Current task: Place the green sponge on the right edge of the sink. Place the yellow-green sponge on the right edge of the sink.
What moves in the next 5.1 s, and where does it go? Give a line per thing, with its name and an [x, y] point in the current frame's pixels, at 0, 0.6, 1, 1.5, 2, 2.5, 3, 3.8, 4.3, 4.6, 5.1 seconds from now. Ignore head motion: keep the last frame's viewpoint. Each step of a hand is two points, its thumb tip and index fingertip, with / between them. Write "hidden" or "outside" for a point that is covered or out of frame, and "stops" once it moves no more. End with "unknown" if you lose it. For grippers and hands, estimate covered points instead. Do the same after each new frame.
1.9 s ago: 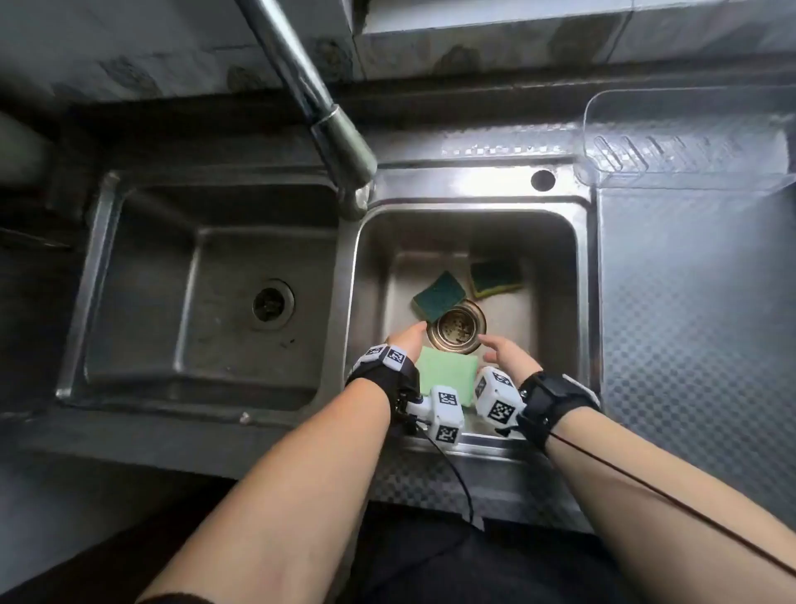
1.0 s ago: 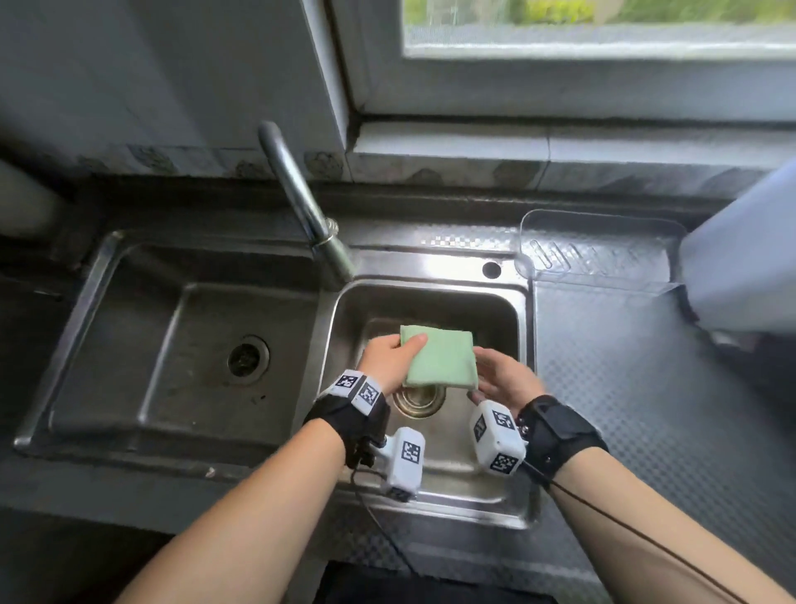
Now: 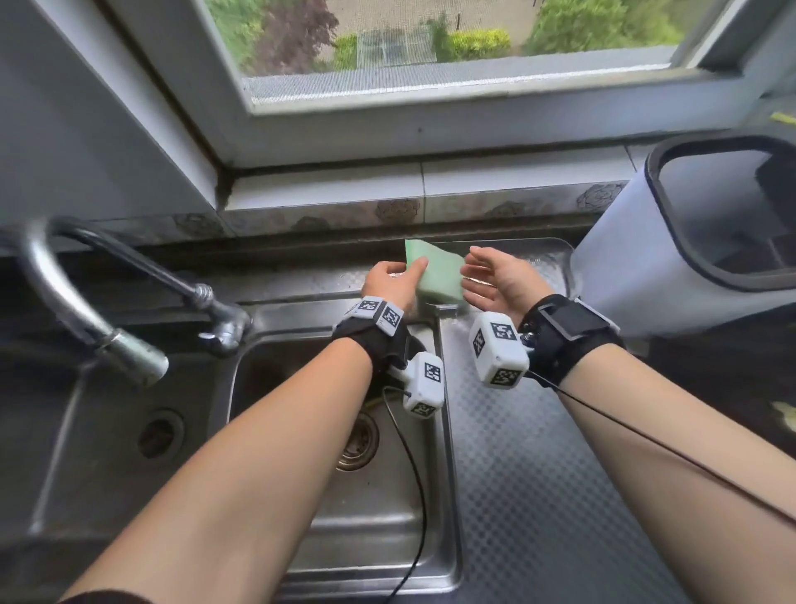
yellow sponge with dark green scouring side: [337, 409] [337, 409] [337, 409] [335, 410] [346, 383] [451, 275] [391, 361] [378, 407] [432, 307] [474, 258] [472, 274]
left hand: [427, 253]/[412, 267] [330, 358]/[336, 368] [317, 404]/[316, 410] [313, 402]/[318, 415] [322, 386]/[313, 375] [433, 275]/[424, 253] [379, 352]/[378, 345] [378, 385]/[382, 393] [415, 323]/[412, 302] [465, 271]/[471, 253] [446, 285]/[451, 283]
right hand: [466, 250]/[461, 261] [374, 326]/[371, 331] [356, 385]/[354, 388] [337, 387]/[332, 391] [354, 368]/[350, 366] [473, 270]/[465, 264] [395, 359]/[406, 343] [381, 411]/[382, 394] [454, 324]/[449, 297] [501, 282]/[492, 269] [506, 270]/[502, 266]

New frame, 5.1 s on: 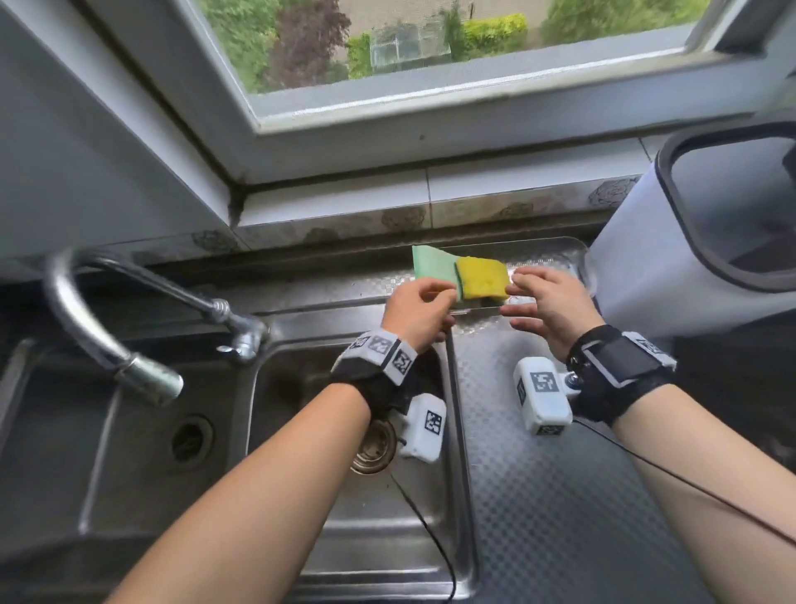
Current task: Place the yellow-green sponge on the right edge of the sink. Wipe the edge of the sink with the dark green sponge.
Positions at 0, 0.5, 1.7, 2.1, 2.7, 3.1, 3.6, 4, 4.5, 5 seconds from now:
yellow sponge with dark green scouring side: [399, 387] [399, 387] [365, 456] [334, 369] [376, 323] [449, 345] [464, 431] [478, 505] [402, 536] [275, 528]
left hand: [453, 293]/[458, 290] [384, 381]/[382, 378] [345, 469]/[347, 455] [299, 386]/[302, 370] [370, 347]/[362, 322] [431, 383]/[437, 357] [446, 473]/[456, 456] [448, 571]/[468, 542] [349, 603]/[380, 578] [227, 595]/[238, 566]
right hand: [513, 275]/[509, 270] [417, 373]/[414, 373] [358, 463]/[336, 449] [342, 399]/[359, 372] [394, 443]/[395, 426] [457, 464]/[453, 451] [489, 464]/[479, 459] [465, 518]/[457, 503] [363, 565]/[364, 548] [234, 567]/[233, 558]

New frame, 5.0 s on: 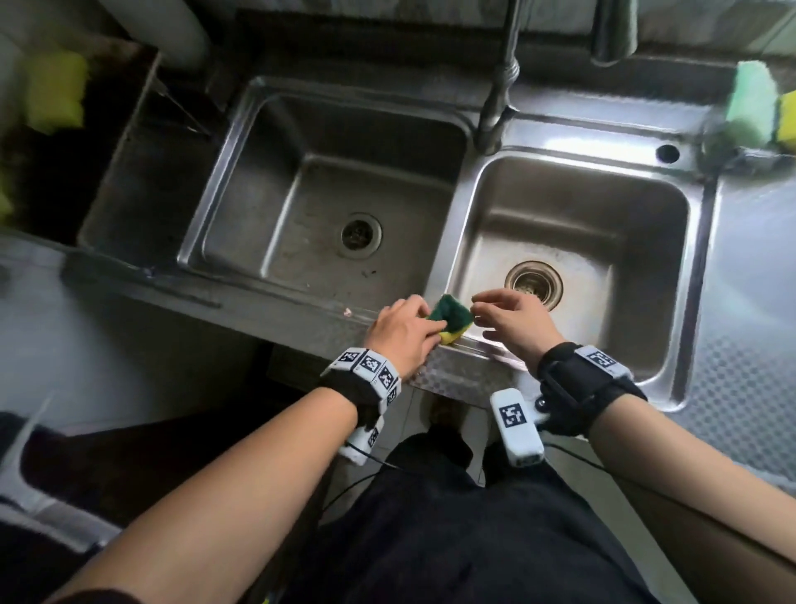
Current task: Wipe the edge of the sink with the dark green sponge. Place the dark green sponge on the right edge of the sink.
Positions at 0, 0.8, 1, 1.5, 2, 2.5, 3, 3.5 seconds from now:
yellow sponge with dark green scouring side: [449, 319] [483, 178] [469, 236] [500, 343] [621, 344] outside outside outside
left hand: [440, 336]/[444, 322] [473, 193]/[463, 194] [461, 249]/[453, 246] [493, 351]/[490, 347] [604, 329]/[605, 332] outside outside outside
right hand: [475, 307]/[469, 303] [525, 289]/[518, 285] [520, 293]/[515, 290] [549, 311]/[543, 308] [657, 299]/[652, 298] outside outside outside

